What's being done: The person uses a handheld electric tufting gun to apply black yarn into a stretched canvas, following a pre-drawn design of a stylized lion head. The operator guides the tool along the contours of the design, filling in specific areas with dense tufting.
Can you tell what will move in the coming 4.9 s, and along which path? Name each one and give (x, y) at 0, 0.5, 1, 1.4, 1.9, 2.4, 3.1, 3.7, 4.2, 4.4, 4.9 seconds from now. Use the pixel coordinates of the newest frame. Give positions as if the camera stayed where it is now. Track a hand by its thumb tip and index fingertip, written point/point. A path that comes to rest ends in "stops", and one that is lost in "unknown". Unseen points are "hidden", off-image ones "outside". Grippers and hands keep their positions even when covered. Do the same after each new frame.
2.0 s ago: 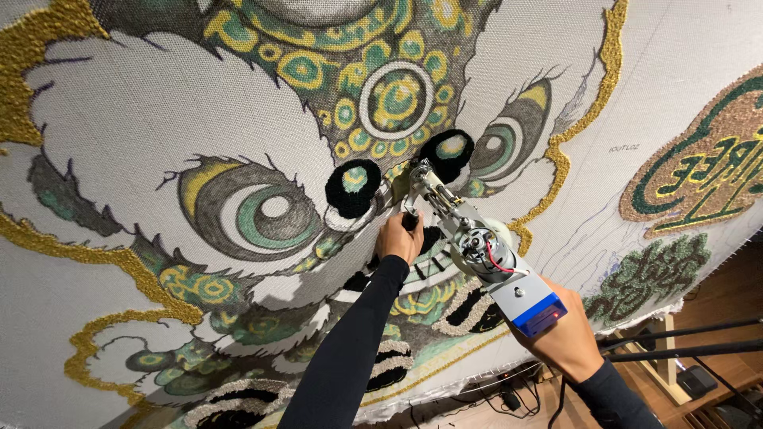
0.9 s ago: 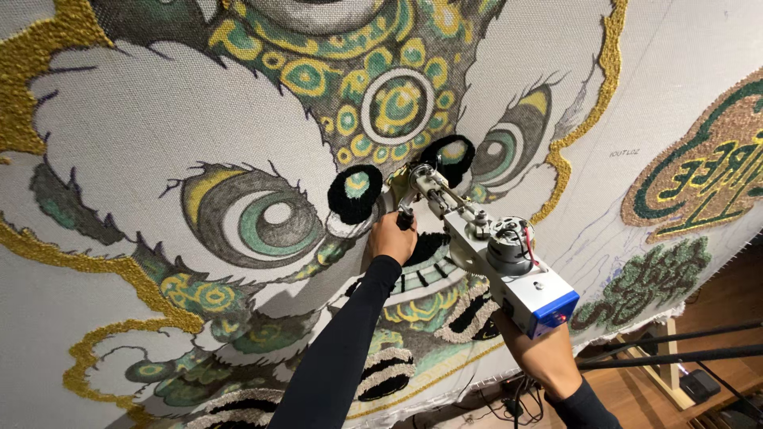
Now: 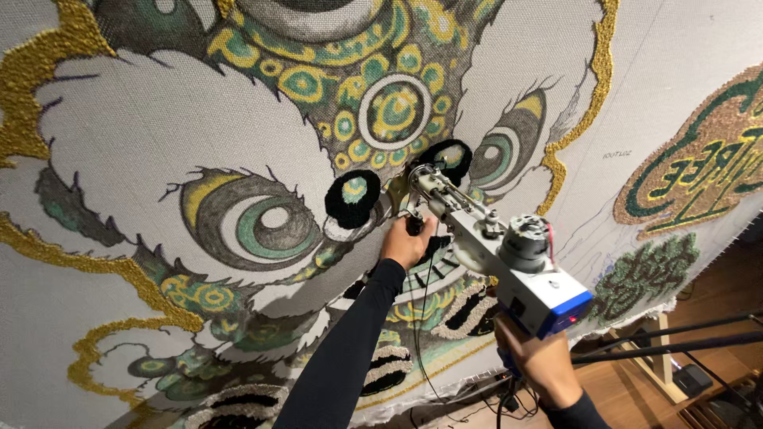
blue and silver tufting gun: (507, 260) (571, 267) (596, 294) (567, 310) (552, 300) (539, 293) (502, 284) stops
black yarn strand: (421, 316) (470, 371) outside (473, 389) (451, 367) (454, 362) (473, 389) stops
left hand: (431, 224)/(421, 229) (476, 251)/(478, 259) (492, 275)/(493, 271) (477, 292)/(474, 298) (465, 290)/(461, 294) (459, 282)/(450, 284) (398, 250)/(391, 247) (391, 244)/(383, 239) (390, 243)/(382, 239) (389, 242)/(383, 237) (392, 232)/(383, 226)
right hand: (499, 321)/(500, 316) (604, 332)/(589, 339) (611, 372)/(592, 365) (589, 376)/(582, 382) (569, 365)/(552, 354) (553, 353)/(547, 361) (496, 334)/(495, 333) (483, 331)/(485, 335) (482, 333)/(483, 340) (480, 332)/(481, 339) (481, 326)/(481, 330)

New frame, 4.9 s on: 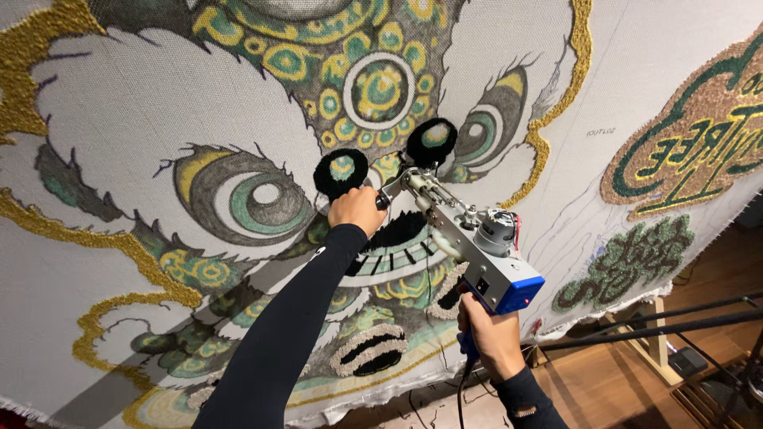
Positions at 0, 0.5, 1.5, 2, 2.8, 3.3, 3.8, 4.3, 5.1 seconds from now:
blue and silver tufting gun: (480, 250) (481, 248) (476, 239) (478, 237) (477, 230) (477, 224) (483, 226) (485, 229) (553, 236)
black yarn strand: (429, 304) (429, 304) (429, 304) (429, 304) (429, 304) (429, 304) (429, 304) (429, 304) (471, 318)
left hand: (381, 209)/(373, 204) (380, 211)/(373, 206) (388, 210)/(377, 203) (391, 207)/(381, 204) (388, 206)/(376, 196) (381, 204)/(370, 196) (380, 199)/(370, 185) (379, 199)/(369, 190) (474, 228)/(471, 221)
right hand: (465, 292)/(464, 296) (466, 294)/(467, 300) (474, 294)/(479, 278) (482, 290)/(485, 271) (486, 284)/(490, 265) (483, 282)/(490, 257) (477, 282)/(477, 270) (477, 288)/(482, 279) (587, 298)/(575, 305)

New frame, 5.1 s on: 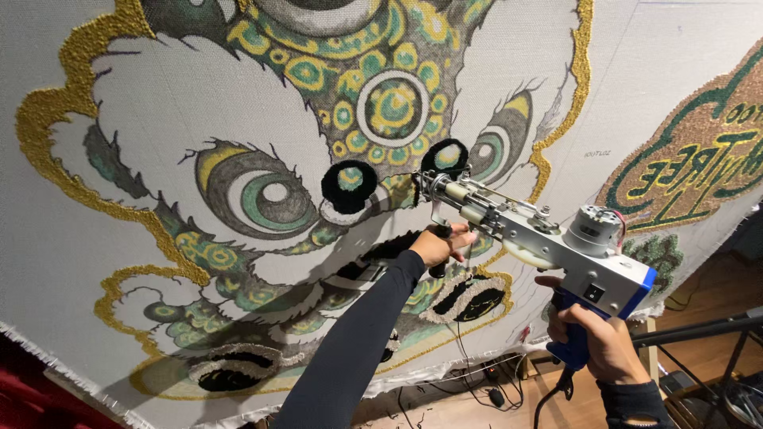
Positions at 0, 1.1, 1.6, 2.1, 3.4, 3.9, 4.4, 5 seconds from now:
blue and silver tufting gun: (546, 247) (579, 236) (451, 197) (411, 213) (538, 255) (551, 275) (540, 274) (529, 268)
black yarn strand: (459, 310) (502, 325) (525, 340) (617, 202) (450, 342) (500, 334) (488, 329) (466, 323)
left hand: (472, 236)/(471, 229) (479, 245)/(487, 247) (370, 227)/(376, 226) (341, 236)/(353, 239) (446, 258)/(452, 253) (472, 263)/(468, 270) (460, 264)/(462, 268) (452, 264)/(452, 269)
right hand: (574, 306)/(563, 312) (583, 286)/(543, 268) (629, 419)/(640, 410) outside (572, 295)/(544, 301) (571, 319)/(571, 330) (558, 317)/(551, 321) (546, 309)/(538, 313)

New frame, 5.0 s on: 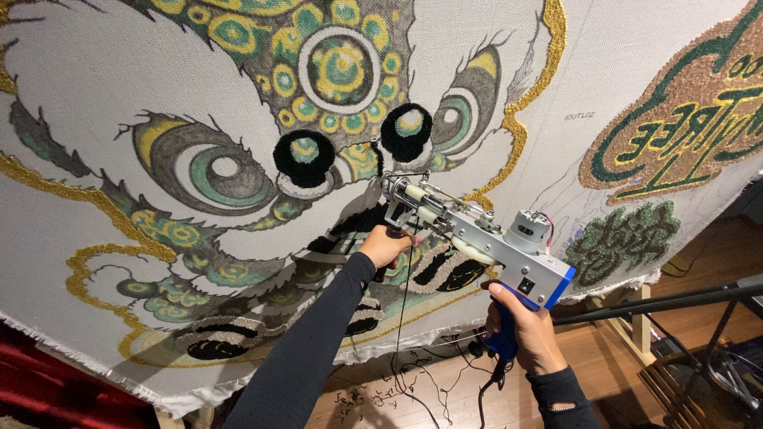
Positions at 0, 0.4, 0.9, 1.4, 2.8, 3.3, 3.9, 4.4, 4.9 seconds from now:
blue and silver tufting gun: (489, 244) (486, 243) (470, 237) (439, 239) (428, 235) (427, 238) (426, 236) (427, 232) (424, 226)
black yarn strand: (404, 304) (407, 303) (401, 299) (382, 283) stops
left hand: (414, 238)/(416, 243) (413, 237)/(414, 241) (397, 224)/(390, 231) (353, 197)/(335, 185) (345, 182)/(333, 171) (347, 181)/(332, 171) (348, 181)/(336, 170) (346, 178)/(334, 170) (354, 180)/(335, 172)
right hand: (495, 289)/(490, 292) (490, 286)/(487, 291) (462, 275)/(470, 285) (419, 278)/(427, 279) (403, 275)/(406, 284) (402, 280)/(405, 291) (403, 280)/(406, 289) (408, 283)/(416, 272) (410, 275)/(420, 265)

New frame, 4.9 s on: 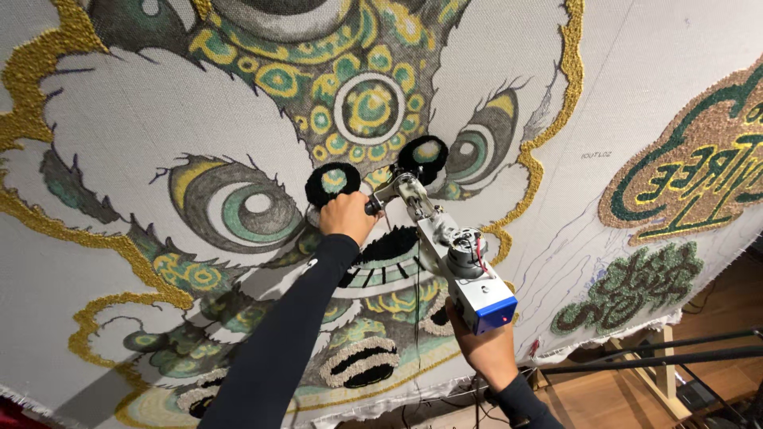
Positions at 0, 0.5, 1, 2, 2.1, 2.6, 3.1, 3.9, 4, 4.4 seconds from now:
blue and silver tufting gun: (458, 256) (457, 247) (457, 245) (464, 243) (466, 244) (472, 241) (535, 248) (558, 271) (551, 273) (520, 285)
black yarn strand: (418, 310) (418, 310) (418, 310) (418, 310) (418, 310) (418, 310) (434, 317) (470, 351) (465, 353) (435, 358)
left hand: (385, 212)/(366, 205) (387, 212)/(366, 215) (385, 212)/(365, 216) (380, 209)/(358, 213) (381, 209)/(358, 212) (384, 207)/(362, 210) (455, 242)/(443, 226) (471, 264)/(464, 269) (466, 268)/(458, 273) (443, 281)/(437, 285)
right hand: (449, 304)/(458, 295) (458, 300)/(464, 289) (465, 302)/(473, 292) (454, 290)/(462, 279) (454, 295)/(459, 292) (458, 298)/(461, 290) (550, 306)/(554, 322) (580, 334)/(551, 313) (575, 335)/(547, 316) (539, 350)/(518, 327)

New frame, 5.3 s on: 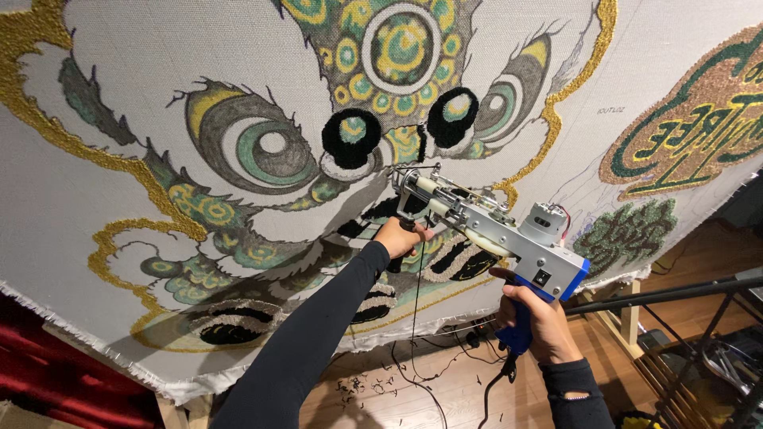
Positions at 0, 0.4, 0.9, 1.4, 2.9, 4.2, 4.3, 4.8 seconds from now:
blue and silver tufting gun: (503, 238) (501, 238) (492, 232) (456, 231) (439, 222) (441, 215) (441, 213) (440, 207)
black yarn strand: (417, 298) (414, 297) (410, 289) (390, 280) stops
left hand: (432, 231)/(423, 238) (430, 231)/(420, 237) (428, 225)/(421, 230) (379, 210)/(366, 215) (360, 182)/(344, 180) (359, 178)/(344, 175) stops
right hand: (508, 287)/(502, 291) (504, 285)/(504, 294) (492, 281)/(484, 276) (438, 279)/(442, 284) (419, 273)/(428, 268) (431, 266)/(438, 257) (432, 263)/(440, 254) (434, 260)/(441, 244)

